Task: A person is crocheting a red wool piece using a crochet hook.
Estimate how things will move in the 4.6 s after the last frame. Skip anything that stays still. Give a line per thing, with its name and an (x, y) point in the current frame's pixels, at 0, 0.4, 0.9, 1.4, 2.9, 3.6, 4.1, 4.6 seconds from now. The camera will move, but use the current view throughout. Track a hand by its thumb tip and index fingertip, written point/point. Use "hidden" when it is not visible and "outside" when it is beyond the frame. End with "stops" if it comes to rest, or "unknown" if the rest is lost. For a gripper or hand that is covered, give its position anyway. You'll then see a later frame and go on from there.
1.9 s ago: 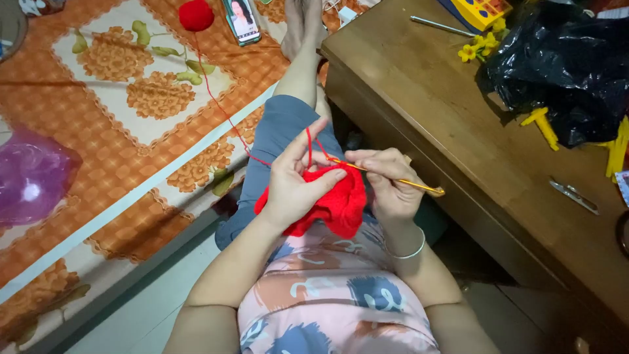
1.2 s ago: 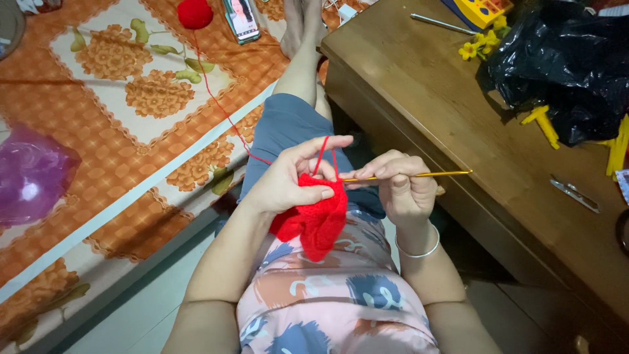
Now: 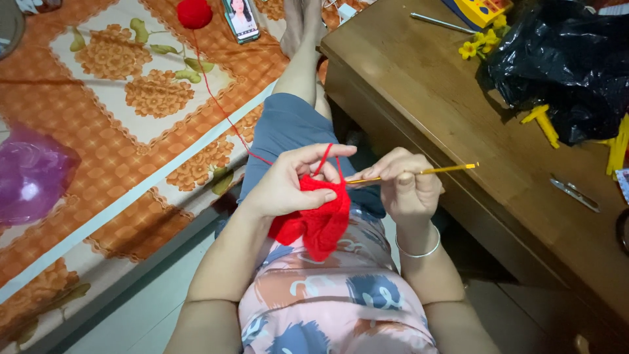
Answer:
gold crochet hook: (411, 173) (382, 163) (372, 139) (351, 119) (341, 109) (347, 111) (326, 93) (324, 114)
red crocheted wool piece: (313, 216) (316, 208) (307, 194) (299, 181) (292, 180) (297, 181) (283, 177) (297, 178)
left hand: (336, 197)/(350, 151) (346, 181)/(354, 138) (328, 158)/(336, 132) (315, 140)/(322, 119) (291, 132)/(289, 106) (299, 144)/(309, 131) (274, 129)/(290, 112) (274, 128)/(279, 108)
right hand: (413, 177)/(383, 178) (384, 160)/(364, 167) (360, 149)/(350, 136) (351, 161)/(362, 131) (330, 163)/(335, 144) (310, 155)/(323, 141) (331, 146)/(329, 135) (364, 143)/(352, 145)

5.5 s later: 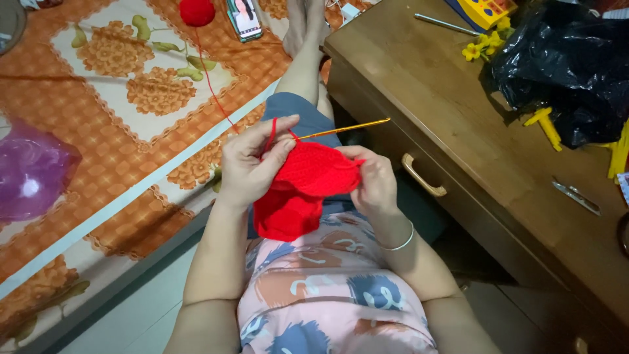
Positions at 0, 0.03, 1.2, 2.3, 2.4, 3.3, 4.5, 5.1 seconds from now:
gold crochet hook: (342, 130) (342, 130) (358, 166) (374, 161) (374, 164) (392, 174) (374, 196) (353, 183)
red crocheted wool piece: (303, 187) (303, 187) (301, 198) (303, 193) (308, 195) (314, 200) (304, 196) (304, 198)
left hand: (291, 140)/(294, 117) (291, 140)/(294, 117) (322, 162)/(332, 142) (330, 183)/(325, 136) (332, 183)/(328, 137) (328, 185)/(332, 138) (331, 155)/(328, 108) (328, 165)/(316, 118)
right hand: (373, 152)/(330, 149) (361, 156)/(331, 151) (337, 170)/(332, 159) (359, 160)/(355, 160) (360, 165)/(356, 165) (363, 177)/(367, 175) (352, 177)/(339, 168) (338, 175)/(333, 170)

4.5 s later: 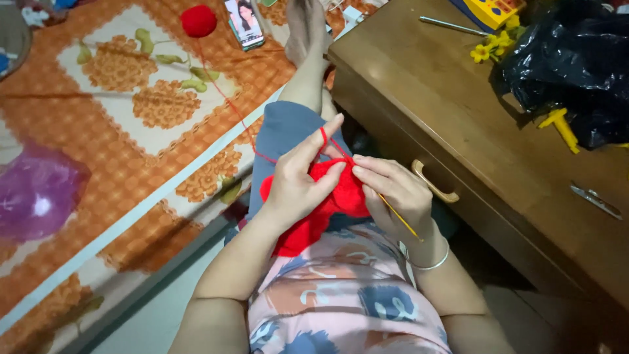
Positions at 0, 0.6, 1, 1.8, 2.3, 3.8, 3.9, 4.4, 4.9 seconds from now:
gold crochet hook: (387, 203) (365, 189) (383, 198) (390, 180) (376, 180) (394, 161) (388, 166) (380, 157) (376, 154)
red crocheted wool piece: (316, 202) (315, 204) (308, 199) (312, 188) (313, 195) (310, 196) (306, 195) stops
left hand: (343, 160)/(341, 114) (339, 170)/(328, 122) (330, 168)/(331, 119) (339, 159)/(343, 134) (351, 172)/(335, 121) (344, 169)/(350, 128) (345, 172)/(352, 129) (343, 163)/(345, 124) (326, 160)/(325, 121)
right hand: (364, 183)/(352, 174) (350, 181)/(345, 176) (362, 191)/(354, 186) (374, 167)/(371, 158) (357, 174)/(354, 162) (395, 159)/(378, 161) (382, 163)/(368, 164) (367, 153)/(359, 148) (375, 151)/(367, 147)

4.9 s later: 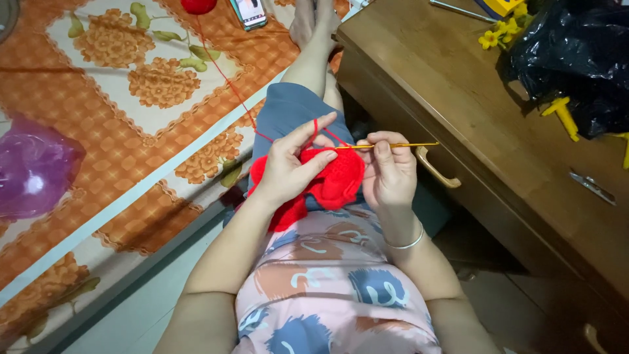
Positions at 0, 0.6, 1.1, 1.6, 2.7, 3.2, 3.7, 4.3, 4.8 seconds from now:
gold crochet hook: (383, 146) (407, 159) (407, 174) (410, 173) (407, 200) (409, 192) (403, 167) (400, 169) (399, 172)
red crocheted wool piece: (313, 185) (314, 190) (314, 188) (315, 189) (326, 193) (325, 193) (327, 191) (331, 179) (330, 194)
left hand: (335, 153)/(334, 113) (337, 161)/(339, 121) (336, 162)/(338, 122) (335, 163)/(340, 129) (341, 162)/(343, 126) (336, 161)/(342, 130) (344, 159)/(354, 129) (352, 157)/(355, 138) (360, 167)/(348, 115)
right hand: (383, 143)/(374, 138) (400, 155)/(385, 146) (388, 163)/(373, 159) (389, 163)/(377, 159) (392, 191)/(377, 186) (397, 187)/(381, 181) (395, 165)/(384, 158) (384, 151)/(381, 148) (378, 168)/(377, 162)

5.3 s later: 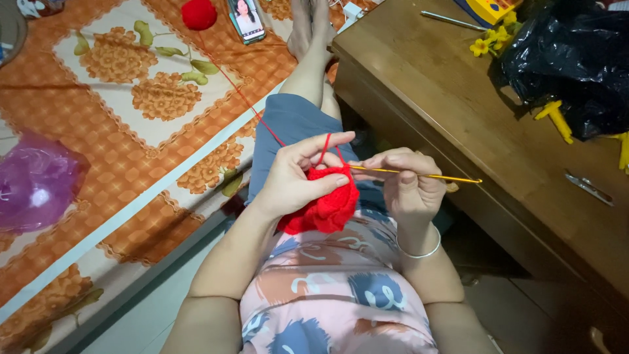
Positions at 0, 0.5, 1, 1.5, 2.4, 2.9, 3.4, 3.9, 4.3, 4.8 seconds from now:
gold crochet hook: (415, 174) (393, 155) (376, 171) (391, 154) (402, 165) (402, 186) (377, 186) (408, 191) (401, 173) (392, 155)
red crocheted wool piece: (320, 202) (314, 204) (304, 196) (312, 191) (312, 202) (310, 197) (331, 207) (320, 198) (325, 197) (329, 189)
left hand: (348, 181)/(348, 135) (346, 188)/(359, 147) (350, 173)/(354, 136) (341, 172)/(338, 126) (336, 171)/(335, 130) (335, 165)/(340, 136) (353, 172)/(347, 126) (333, 164)/(338, 133) (346, 163)/(347, 138) (346, 160)/(339, 130)
right hand: (413, 173)/(391, 160) (404, 148)/(388, 147) (351, 170)/(350, 162) (377, 149)/(375, 138) (400, 162)/(389, 148) (377, 172)/(366, 168) (363, 185)/(362, 183) (394, 185)/(384, 176) (378, 165)/(377, 153) (389, 153)/(390, 138)

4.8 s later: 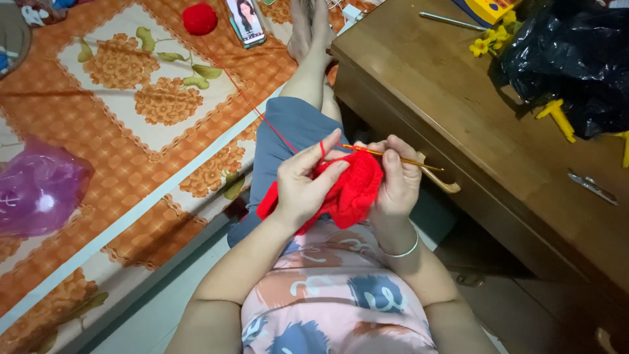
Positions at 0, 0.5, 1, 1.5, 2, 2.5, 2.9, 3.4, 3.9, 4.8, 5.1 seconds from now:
gold crochet hook: (392, 157) (414, 176) (404, 156) (395, 162) (398, 152) (404, 167) (406, 162) (405, 181) (376, 190) (397, 178) (399, 169)
red crocheted wool piece: (329, 192) (323, 205) (316, 207) (325, 196) (325, 196) (313, 205) (312, 205) (310, 201) (328, 207) (324, 203) (330, 191)
left hand: (346, 163)/(338, 133) (349, 178)/(343, 136) (346, 181)/(354, 149) (355, 164)/(353, 134) (345, 167)/(341, 127) (341, 171)/(340, 131) (341, 169)/(340, 129) (342, 168)/(343, 135) (353, 174)/(343, 126) (346, 170)/(349, 140) (344, 163)/(342, 132)
right hand: (389, 155)/(389, 140) (406, 175)/(387, 157) (408, 154)/(394, 140) (367, 156)/(363, 144) (391, 147)/(383, 137) (394, 163)/(381, 150) (404, 160)/(389, 150) (392, 174)/(375, 164) (363, 186)/(356, 183) (371, 169)/(369, 161) (378, 156)/(377, 151)

